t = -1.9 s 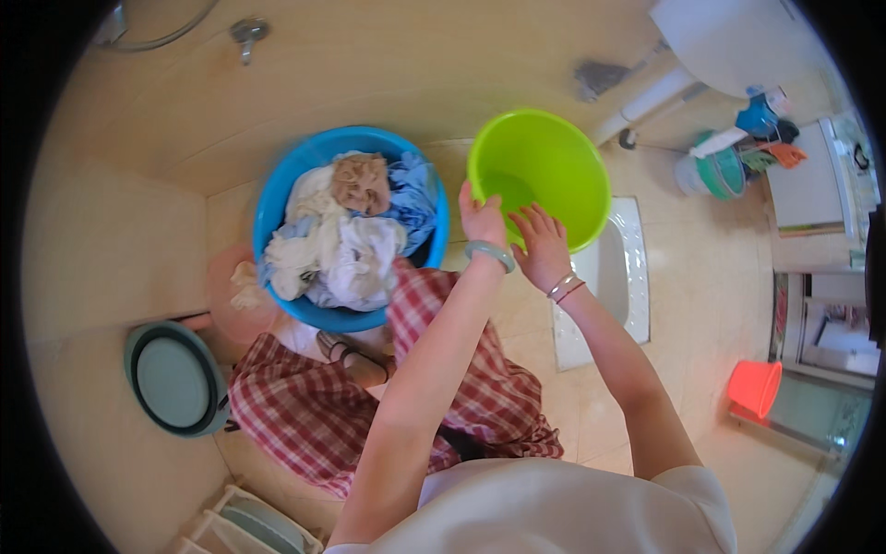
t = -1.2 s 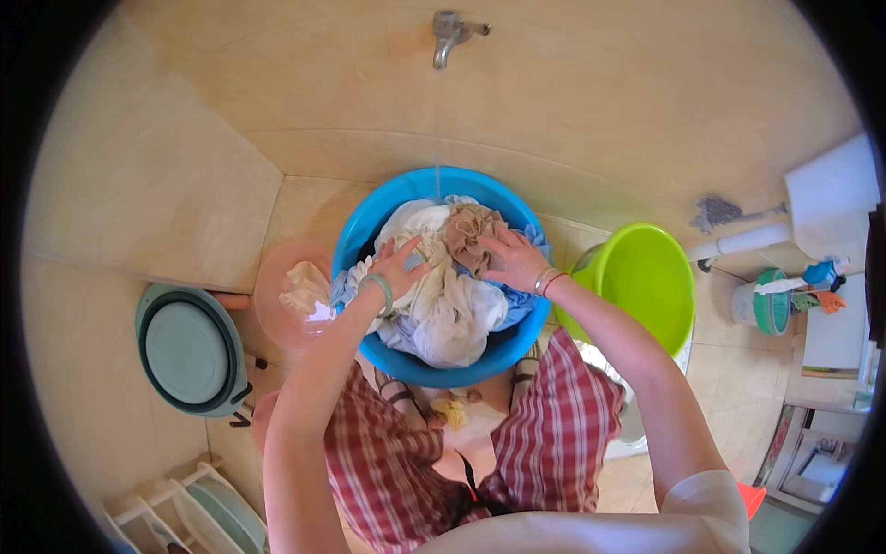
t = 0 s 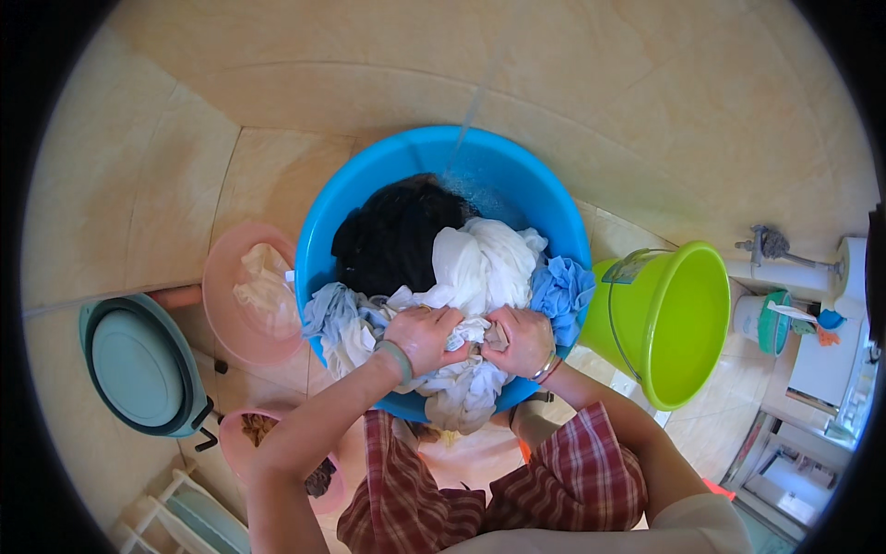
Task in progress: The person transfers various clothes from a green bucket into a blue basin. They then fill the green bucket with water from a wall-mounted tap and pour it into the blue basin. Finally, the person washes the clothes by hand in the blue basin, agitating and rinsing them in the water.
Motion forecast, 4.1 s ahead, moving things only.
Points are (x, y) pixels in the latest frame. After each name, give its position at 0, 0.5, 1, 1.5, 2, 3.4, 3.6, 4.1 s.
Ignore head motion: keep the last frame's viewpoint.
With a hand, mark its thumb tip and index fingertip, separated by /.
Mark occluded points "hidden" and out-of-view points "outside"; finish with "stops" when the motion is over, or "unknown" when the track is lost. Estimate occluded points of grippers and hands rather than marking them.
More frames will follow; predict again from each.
small tan garment: (496, 337) hidden hidden hidden (526, 331) (444, 204) (425, 220) hidden
large white garment: (485, 266) (493, 265) (488, 269) (487, 269) (489, 269) (441, 283) stops
cream garment: (353, 349) (372, 363) (372, 363) (372, 363) hidden hidden hidden hidden
black garment: (395, 238) (395, 238) (414, 250) (409, 247) (374, 254) stops
left hand: (466, 341)/(456, 321) (456, 243)/(458, 225) (448, 225)/(433, 220) (434, 218)/(426, 201) (473, 285)/(471, 259) (429, 207)/(418, 189) (426, 185)/(419, 180) (413, 205)/(436, 199)
right hand: (486, 341)/(494, 321) (482, 337)/(494, 314) (487, 338)/(495, 315) (487, 331)/(495, 309) (548, 322)/(537, 308) (467, 210)/(468, 200) (447, 236)/(441, 226) (399, 227)/(414, 229)

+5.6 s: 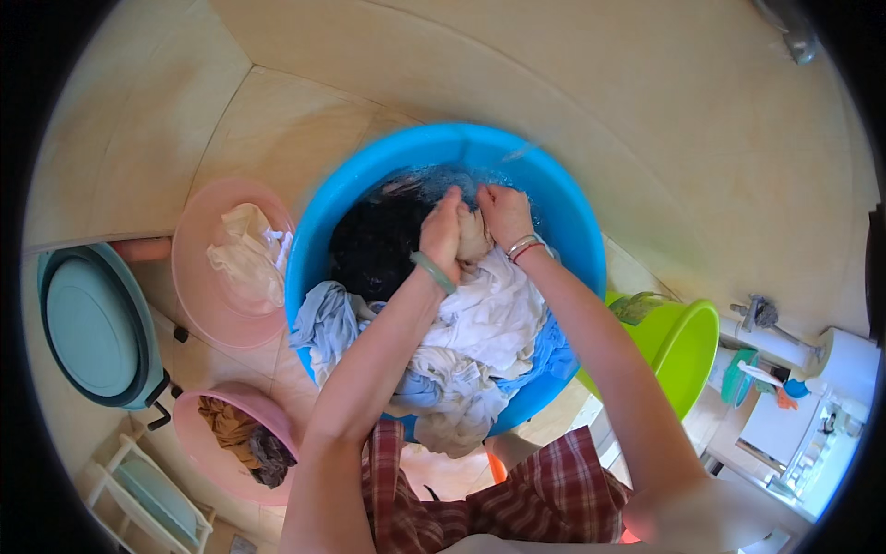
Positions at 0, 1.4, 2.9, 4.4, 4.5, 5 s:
small tan garment: (472, 233) (456, 200) (518, 262) (603, 299) (633, 311) (670, 369)
small white garment: hidden (456, 385) (456, 385) (456, 385) (456, 385) (532, 374)
left hand: (442, 191)/(458, 194) (426, 178)/(429, 173) (522, 266)/(553, 277) (626, 267)/(608, 255) (664, 290)/(627, 265) (591, 353)/(581, 341)
right hand: (476, 186)/(484, 199) (481, 191)/(488, 189) (557, 236)/(508, 203) (626, 276)/(619, 254) (665, 297)/(658, 281) (699, 366)/(695, 362)

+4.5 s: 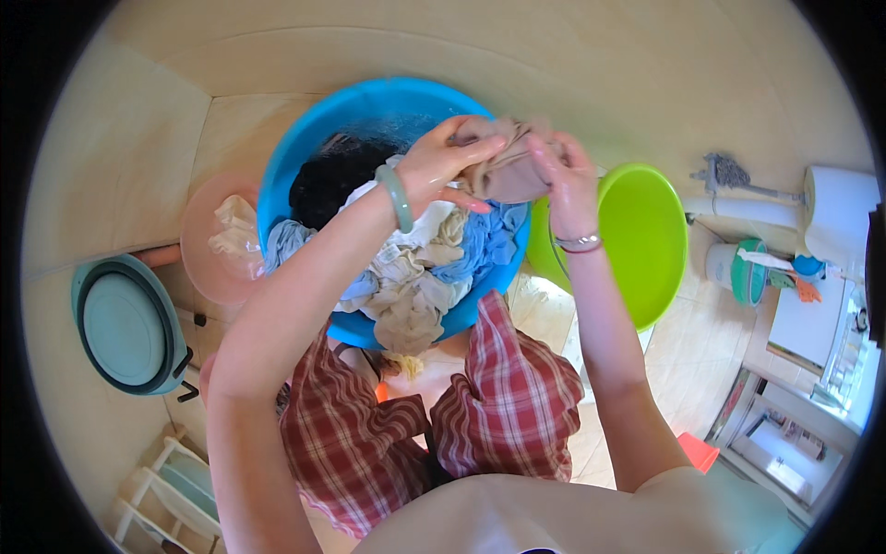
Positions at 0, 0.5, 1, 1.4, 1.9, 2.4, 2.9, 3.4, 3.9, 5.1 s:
small tan garment: (509, 163) (625, 243) hidden hidden hidden hidden hidden hidden hidden hidden
small white garment: (440, 233) (459, 219) (480, 204) (398, 119) (376, 144) (378, 139) (386, 142) (375, 152) (366, 164) (381, 152)
left hand: (501, 124)/(496, 130) (509, 225)/(501, 219) (463, 190)/(459, 186) (344, 100)/(351, 96) (347, 142)/(338, 141) (351, 127)/(354, 125) (367, 154)/(384, 151) (362, 154)/(381, 145) (362, 158)/(379, 151) (358, 157)/(348, 145)
right hand: (539, 144)/(538, 137) (657, 233)/(655, 233) (501, 225)/(502, 195) (454, 124)/(462, 97) (413, 137)/(433, 128) (416, 132)/(420, 127) (370, 151)/(377, 153) (369, 163)/(378, 168) (352, 177)/(364, 182) (418, 152)/(425, 145)

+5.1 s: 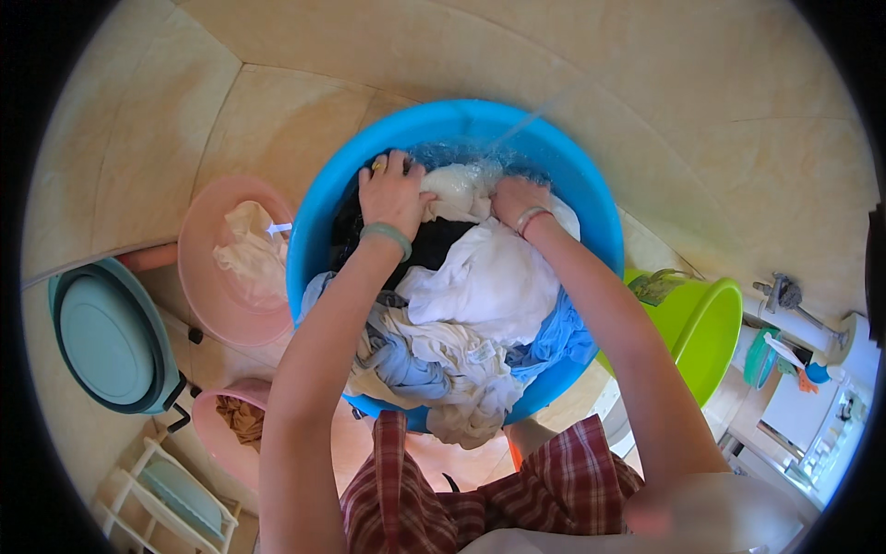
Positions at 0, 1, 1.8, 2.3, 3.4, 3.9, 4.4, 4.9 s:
small white garment: (457, 191) (472, 203) (465, 190) (465, 178) (489, 215) (547, 255) (545, 253) (536, 280)
left hand: (430, 194)/(420, 174) (443, 170)/(460, 168) (445, 150)/(471, 163) (429, 151)/(432, 144) (468, 196)/(487, 189) (576, 258)/(572, 276) (561, 285)/(547, 275) (545, 290)/(527, 279)
right hand: (496, 197)/(504, 188) (455, 178)/(473, 177) (406, 238)/(423, 235) (496, 166)/(507, 169) (525, 202)/(521, 151) (563, 242)/(536, 219) (527, 201)/(505, 210) (544, 191)/(536, 232)

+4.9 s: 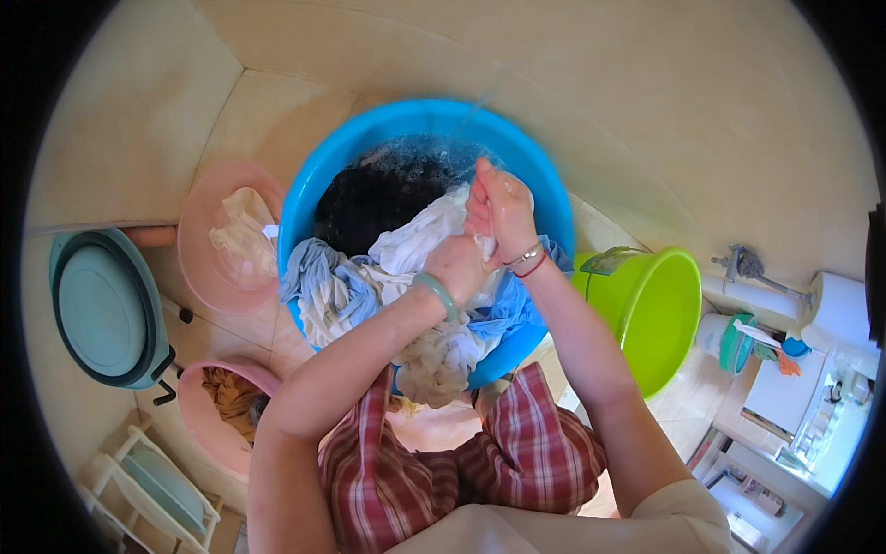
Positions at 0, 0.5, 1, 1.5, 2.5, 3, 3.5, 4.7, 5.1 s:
small white garment: (486, 242) (530, 234) (667, 307) hidden hidden hidden hidden hidden hidden
large white garment: (426, 235) (426, 235) (426, 235) (459, 230) (461, 247) (455, 258) (489, 237) (494, 281) (494, 281)
pale blue garment: (325, 280) (325, 280) (325, 280) (325, 280) (359, 293) (360, 302) (374, 221) (347, 199) (336, 187)
cream garment: (325, 316) hidden hidden hidden hidden (347, 328) (390, 307) (417, 160) (414, 167)
left hand: (498, 255)/(483, 249) (527, 197)/(516, 201) (642, 244)/(620, 213) (450, 221)/(441, 208) (379, 318)/(386, 260) (326, 270)/(332, 262) (285, 178)/(315, 168) (428, 200)/(429, 181) (427, 178)/(423, 175)
right hand: (484, 162)/(480, 196) (570, 225)/(563, 210) (698, 307)/(694, 300) (622, 297)/(631, 278) (500, 273)/(501, 260) (481, 272)/(474, 254) (489, 310)/(489, 276) (437, 195)/(443, 179) (454, 191)/(454, 182)

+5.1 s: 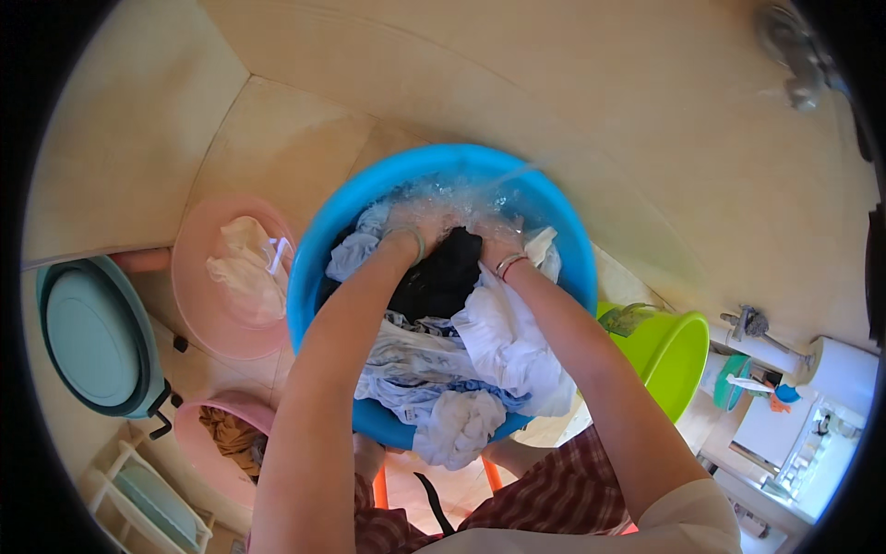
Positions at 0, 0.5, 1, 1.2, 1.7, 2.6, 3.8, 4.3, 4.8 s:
pale blue garment: (360, 247) (373, 265) stops
cream garment: (437, 207) (430, 213) (490, 257) (501, 277) (464, 271) (481, 275) hidden hidden (471, 261)
left hand: (451, 221)/(444, 215) (464, 264)/(495, 251) (432, 218)/(448, 214) (470, 228)/(464, 207) (452, 257)/(459, 258) (456, 252)/(458, 260) (477, 257)/(468, 251) (447, 249)/(445, 247) (473, 252)/(480, 243)
right hand: (476, 233)/(475, 222) (475, 214)/(481, 201) (535, 337)/(542, 322) (524, 318)/(528, 293) (452, 223)/(457, 223) (463, 224)/(469, 216) (468, 262)/(472, 246) (456, 229)/(464, 229) (457, 311)/(461, 310)

